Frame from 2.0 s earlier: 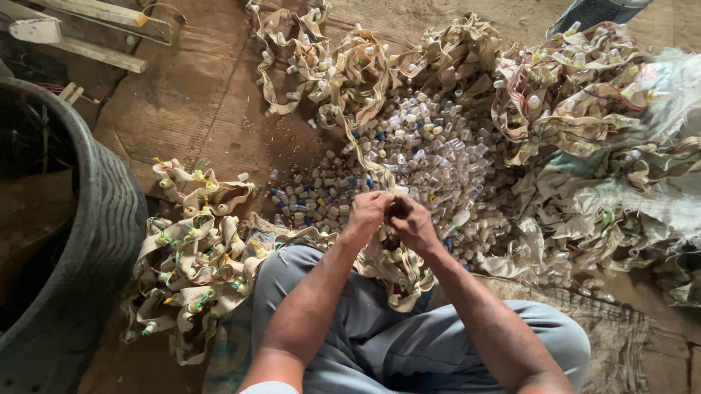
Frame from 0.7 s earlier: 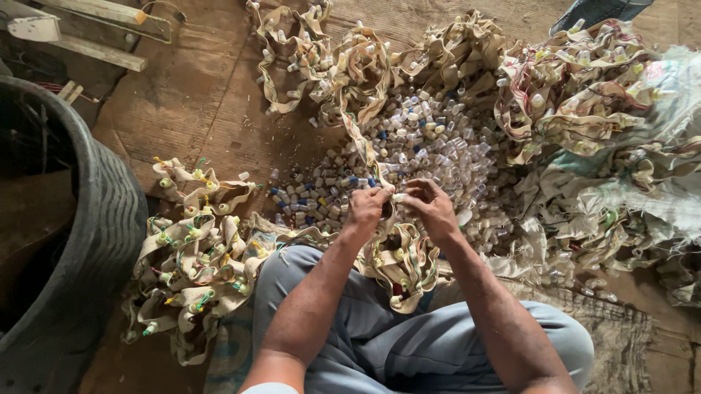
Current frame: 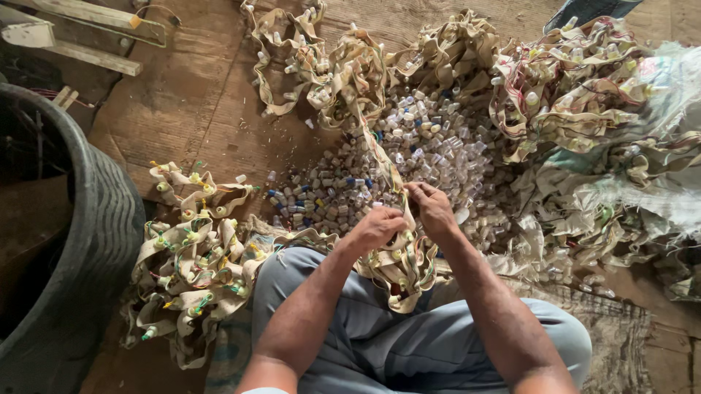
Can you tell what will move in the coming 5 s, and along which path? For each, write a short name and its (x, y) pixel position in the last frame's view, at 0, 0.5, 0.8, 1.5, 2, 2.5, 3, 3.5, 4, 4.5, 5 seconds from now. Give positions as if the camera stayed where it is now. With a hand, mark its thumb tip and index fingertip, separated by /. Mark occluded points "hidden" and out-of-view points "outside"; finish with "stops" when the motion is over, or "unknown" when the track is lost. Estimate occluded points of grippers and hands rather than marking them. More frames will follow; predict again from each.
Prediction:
long beige fabric strip with small lights: (403, 199) (390, 187) (389, 187) (391, 190) (402, 200) (386, 184) (387, 186) (388, 189) (397, 198) (395, 197) (388, 196)
left hand: (405, 224)/(405, 232) (388, 188)/(395, 194) (386, 188)/(395, 190) (387, 189)/(395, 194) (400, 218)/(403, 226) (388, 185)/(398, 191) (387, 188)/(392, 188) (390, 189)/(394, 187) (391, 205)/(402, 207) (389, 193)/(393, 199) (385, 189)/(393, 194)
right hand: (411, 183)/(401, 186) (393, 199)/(396, 198) (402, 200)/(399, 187) (410, 197)/(405, 195) (415, 183)/(406, 180) (402, 196)/(400, 191) (406, 195)/(405, 187) (405, 195)/(404, 198) (418, 189)/(416, 181) (408, 193)/(405, 194) (403, 196)/(401, 192)

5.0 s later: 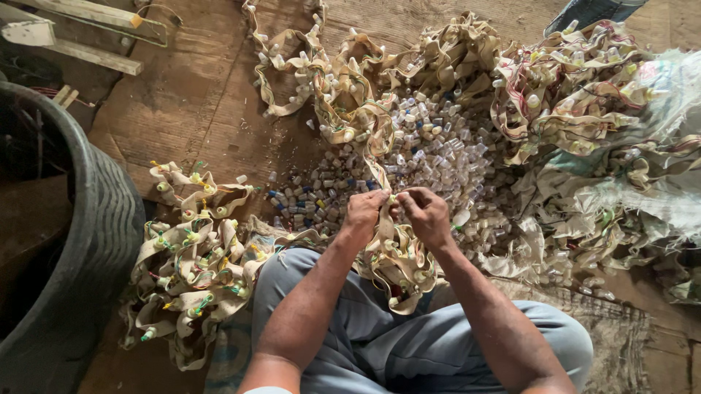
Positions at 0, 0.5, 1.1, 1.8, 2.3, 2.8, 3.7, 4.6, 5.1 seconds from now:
long beige fabric strip with small lights: (389, 197) (382, 195) (399, 209) (407, 192) (387, 187) (382, 144) (437, 170) (412, 177) (427, 169)
small clear plastic cap: (399, 198) (434, 178) hidden hidden hidden hidden hidden hidden hidden
left hand: (386, 190)/(394, 196) (385, 193)/(390, 195) (400, 227)/(407, 231) (409, 215)/(406, 228) (375, 177)/(383, 171) outside (398, 181)/(379, 170) (297, 104)/(291, 104) (344, 98)/(340, 110)
right hand: (404, 197)/(402, 194) (433, 187)/(431, 170) (399, 192)/(387, 199) (393, 111)/(386, 110) (409, 229)/(400, 213) (456, 217)/(452, 209) (577, 196)/(570, 181) (576, 192)/(576, 175) (502, 195)/(488, 187)

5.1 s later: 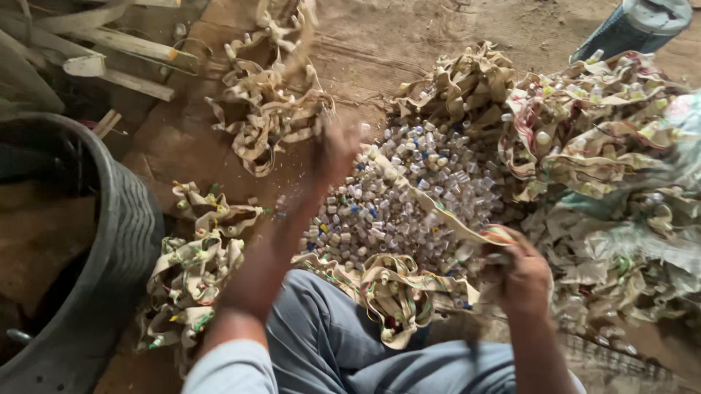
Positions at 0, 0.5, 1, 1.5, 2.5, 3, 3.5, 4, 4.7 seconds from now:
long beige fabric strip with small lights: (429, 205) (410, 244) (397, 245) (417, 243) (410, 243) (421, 241) (409, 239) stops
left hand: (350, 130)/(348, 140) (396, 246)/(402, 244) (383, 232)/(390, 220) (412, 248)/(411, 234) (403, 234)/(410, 234) (406, 244)/(419, 245) (405, 240)/(413, 247) (400, 240)/(407, 247) (400, 237)/(403, 243)
right hand: (507, 238)/(493, 227) (392, 300)/(395, 265) (415, 254)/(410, 253) (426, 241)/(423, 244) (435, 256)/(428, 242) (436, 238)/(428, 234) (413, 256)/(414, 245) (416, 250)/(417, 255) (434, 243)/(435, 241)

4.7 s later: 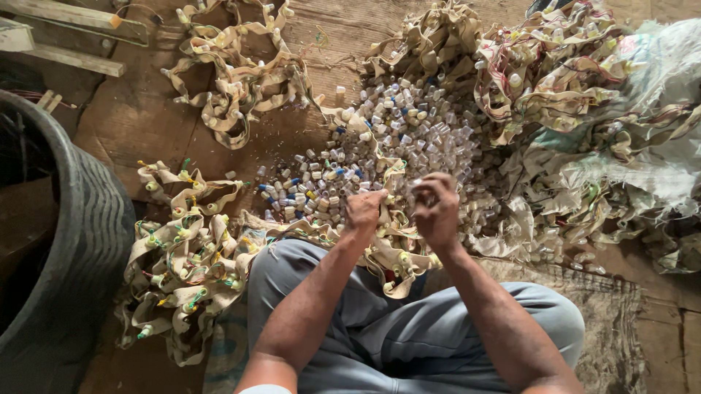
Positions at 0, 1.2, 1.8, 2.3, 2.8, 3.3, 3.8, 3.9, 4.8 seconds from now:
long beige fabric strip with small lights: (388, 192) (388, 191) (388, 190) (399, 195) (398, 186) (392, 189) (390, 188) (390, 188) (372, 180)
left hand: (382, 191)/(385, 197) (385, 191)/(392, 200) (386, 189)/(393, 197) (396, 203)/(405, 210) (393, 191)/(399, 198) (384, 188)/(391, 193) (384, 187)/(389, 187) (384, 188)/(389, 190) (367, 178)/(378, 175)
right hand: (416, 191)/(417, 188) (398, 195)/(398, 195) (406, 190)/(404, 202) (420, 184)/(415, 182) (411, 186)/(407, 185) (403, 190)/(403, 188) (410, 191)/(406, 188) (420, 189)/(419, 175) (387, 205)/(386, 191)

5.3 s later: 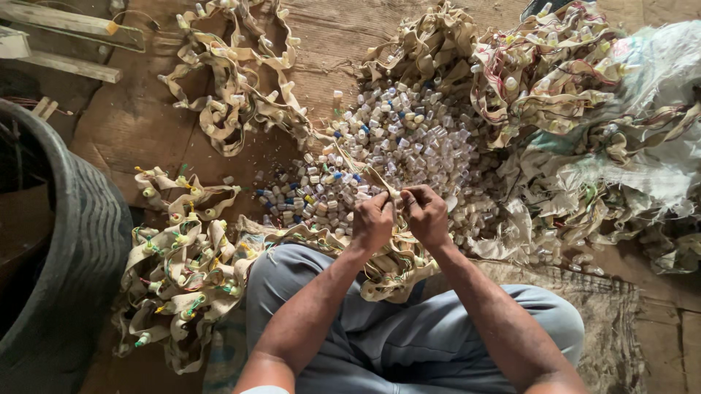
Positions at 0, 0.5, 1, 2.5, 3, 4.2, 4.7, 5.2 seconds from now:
long beige fabric strip with small lights: (393, 194) (389, 193) (388, 194) (389, 186) (385, 183) (377, 175) (372, 177) (374, 180)
left hand: (387, 200)/(391, 208) (383, 201)/(388, 206) (382, 199)/(389, 209) (388, 197)/(388, 204) (382, 195)/(386, 203) (376, 188)/(375, 192) (365, 181)/(363, 166) (369, 192)/(369, 174)
right hand: (406, 193)/(404, 192) (399, 203)/(398, 199) (401, 198)/(398, 195) (399, 182)/(397, 188) (397, 190)/(401, 176) (399, 183)/(394, 180) (387, 186)/(383, 185) (384, 189)/(391, 177)

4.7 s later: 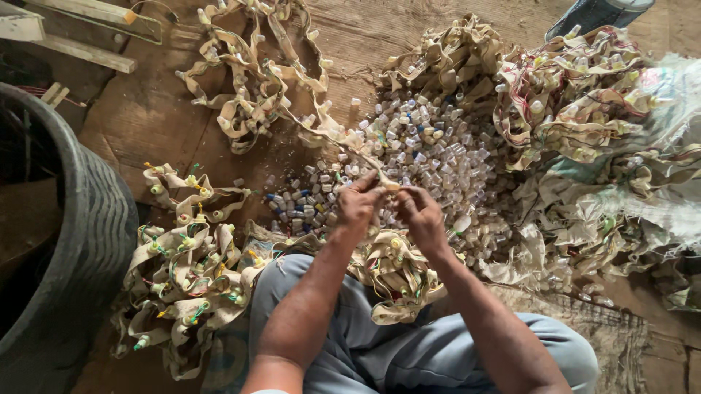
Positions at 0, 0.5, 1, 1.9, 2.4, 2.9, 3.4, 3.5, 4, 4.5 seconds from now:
long beige fabric strip with small lights: (389, 186) (389, 189) (391, 190) (359, 191) (382, 163) (383, 153) (388, 157) (375, 176) (364, 218) (356, 215)
left hand: (381, 190)/(379, 174) (384, 201)/(384, 182) (384, 200)/(385, 182) (341, 174)/(341, 176) (211, 63)/(226, 64) (296, 161)/(302, 154) (344, 138)/(347, 147) (359, 170)/(369, 181) (339, 182)/(362, 177) (333, 172)/(350, 179)
right hand: (404, 197)/(400, 196) (400, 199)/(408, 187) (418, 198)/(412, 190) (377, 219)/(373, 209) (416, 189)/(414, 187) (430, 177)/(426, 176) (412, 178)/(407, 169) (395, 193)/(390, 184) (381, 230)/(375, 223) (376, 239)/(374, 231)

